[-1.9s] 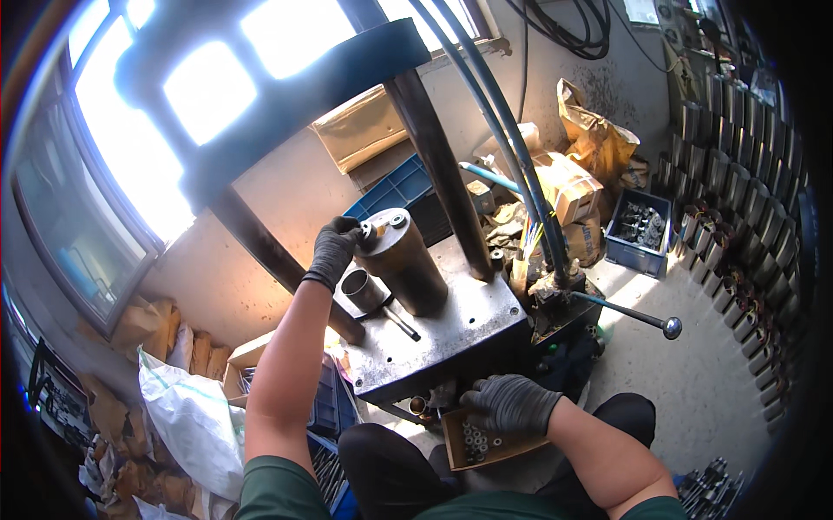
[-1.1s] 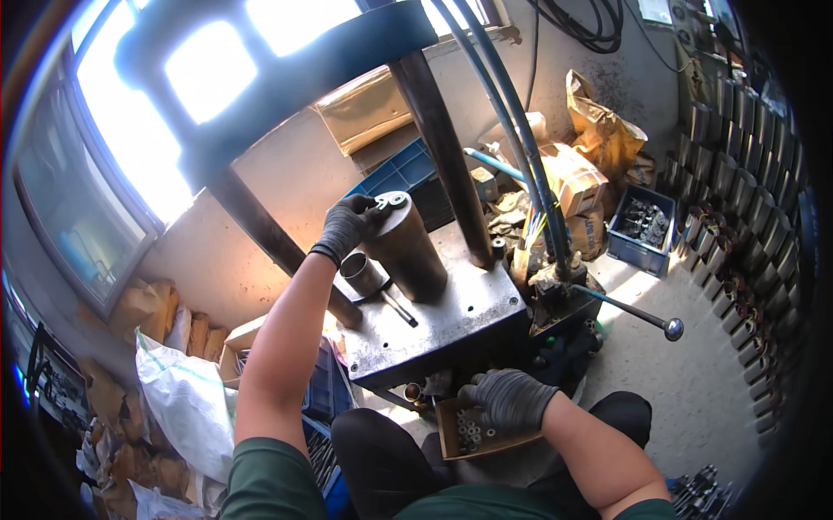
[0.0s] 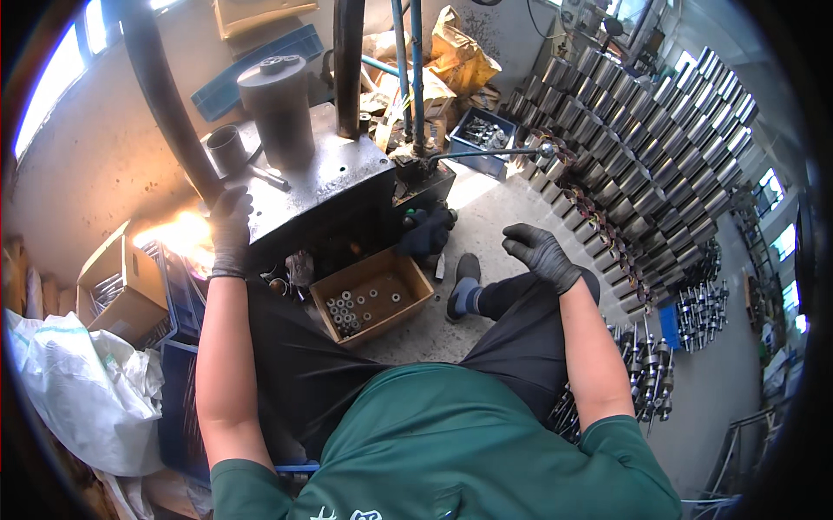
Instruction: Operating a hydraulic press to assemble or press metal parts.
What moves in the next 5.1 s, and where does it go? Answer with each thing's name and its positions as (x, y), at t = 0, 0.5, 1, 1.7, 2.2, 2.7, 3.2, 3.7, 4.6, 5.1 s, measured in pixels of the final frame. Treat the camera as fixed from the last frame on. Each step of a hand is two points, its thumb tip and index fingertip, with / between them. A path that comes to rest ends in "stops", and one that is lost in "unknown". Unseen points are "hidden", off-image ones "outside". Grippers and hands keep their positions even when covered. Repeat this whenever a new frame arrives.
steel shaft: hidden hidden hidden hidden hidden (182, 373) (285, 155) (313, 133) (319, 132) (325, 129)
left hand: (247, 198)/(246, 187) (228, 194)/(224, 186) (178, 294)/(175, 287) (234, 426)/(227, 420) (241, 373)/(239, 371) (163, 381)/(159, 374) (277, 167)/(299, 154) (339, 168)/(334, 162) (350, 166)/(342, 167) (357, 163)/(347, 164)
right hand: (507, 246)/(504, 234) (510, 214)/(506, 201) (485, 209)/(479, 199) (444, 232)/(434, 228) (433, 238)/(428, 232) (411, 254)/(406, 251) (377, 302)/(375, 303) (362, 318)/(353, 316) (375, 296)/(368, 291) (375, 303)/(368, 296)

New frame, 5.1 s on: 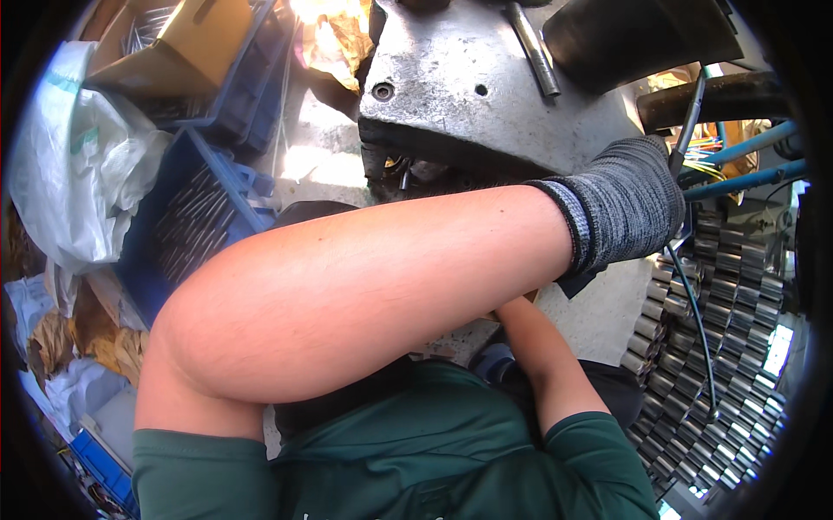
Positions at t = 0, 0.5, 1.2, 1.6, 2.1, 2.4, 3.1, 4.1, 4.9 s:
steel shaft: (686, 134) (687, 131) (689, 129) (686, 127) (685, 130) (684, 135) (647, 121) (633, 166) (628, 266)
left hand: (672, 231)/(652, 193) (669, 233)/(651, 198) (671, 229)/(653, 199) (669, 225)/(651, 195) (668, 214)/(653, 189) (663, 211)/(649, 190) (649, 167)/(641, 163) (633, 208)/(630, 205) (598, 307)/(597, 296)
right hand: (463, 251)/(463, 235) (460, 255)/(460, 238) (453, 256)/(454, 238) (450, 255)/(452, 236) (447, 254)/(450, 234) (445, 254)/(449, 233) (546, 292)/(548, 273) (654, 139)/(663, 120) (690, 270)/(685, 248)

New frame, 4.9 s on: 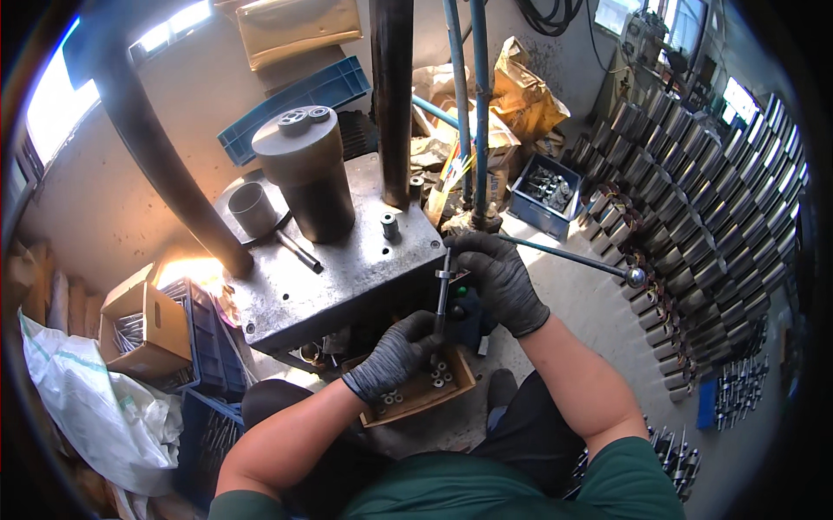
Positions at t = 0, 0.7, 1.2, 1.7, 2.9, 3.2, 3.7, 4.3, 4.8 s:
steel shaft: (442, 296) (421, 302) (389, 299) (352, 294) (211, 100) (242, 67) (259, 62) (268, 65) (277, 54)
press lever with ball knob: (573, 256) (573, 256) (573, 256) (573, 256) (573, 256) (573, 256) (573, 256) (573, 256) (552, 250)
small metal ring: (444, 274) (419, 285) (386, 296) (333, 280) (236, 105) (256, 87) (264, 84) (273, 86) hidden
left hand: (444, 338)/(447, 331) (431, 340)/(432, 334) (407, 318)/(411, 314) (351, 287)/(357, 289) (265, 109)/(262, 107) (277, 93)/(275, 95) (283, 97)/(279, 94) (290, 97)/(287, 97) (280, 69)/(286, 71)
right hand: (459, 256)/(448, 249) (417, 286)/(408, 287) (409, 305)/(400, 291) (455, 291)/(441, 282) (431, 335)/(428, 304) (431, 358)/(427, 329) (440, 367)/(434, 339) (458, 370)/(450, 338) (584, 300)/(578, 271)

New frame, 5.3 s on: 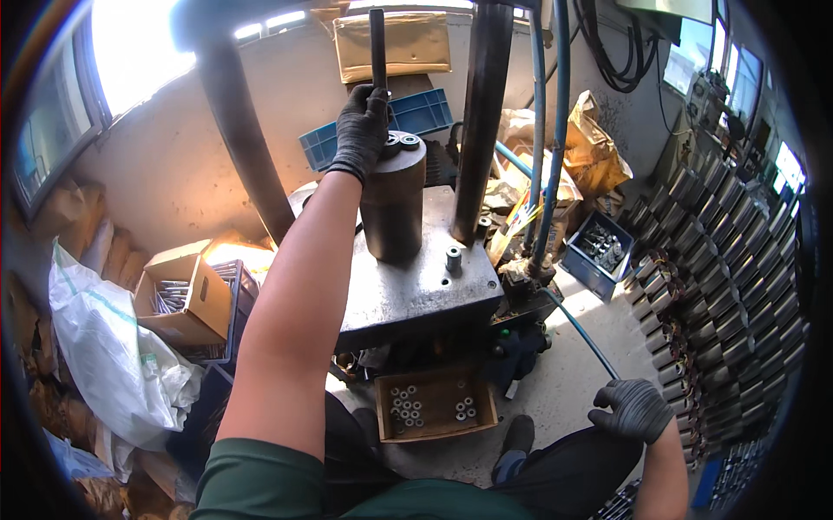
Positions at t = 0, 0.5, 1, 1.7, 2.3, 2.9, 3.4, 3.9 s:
left hand: (383, 90)/(386, 95) (385, 90)/(389, 93) (377, 92)/(388, 91) (371, 99)/(386, 98) (371, 103)/(386, 101) stops
right hand: (595, 414)/(602, 404) (602, 411)/(611, 407) (614, 386)/(612, 375) (614, 390)/(611, 381) (615, 388)/(610, 379) (616, 386)/(609, 374) (619, 371)/(613, 360) (619, 379)/(611, 368)

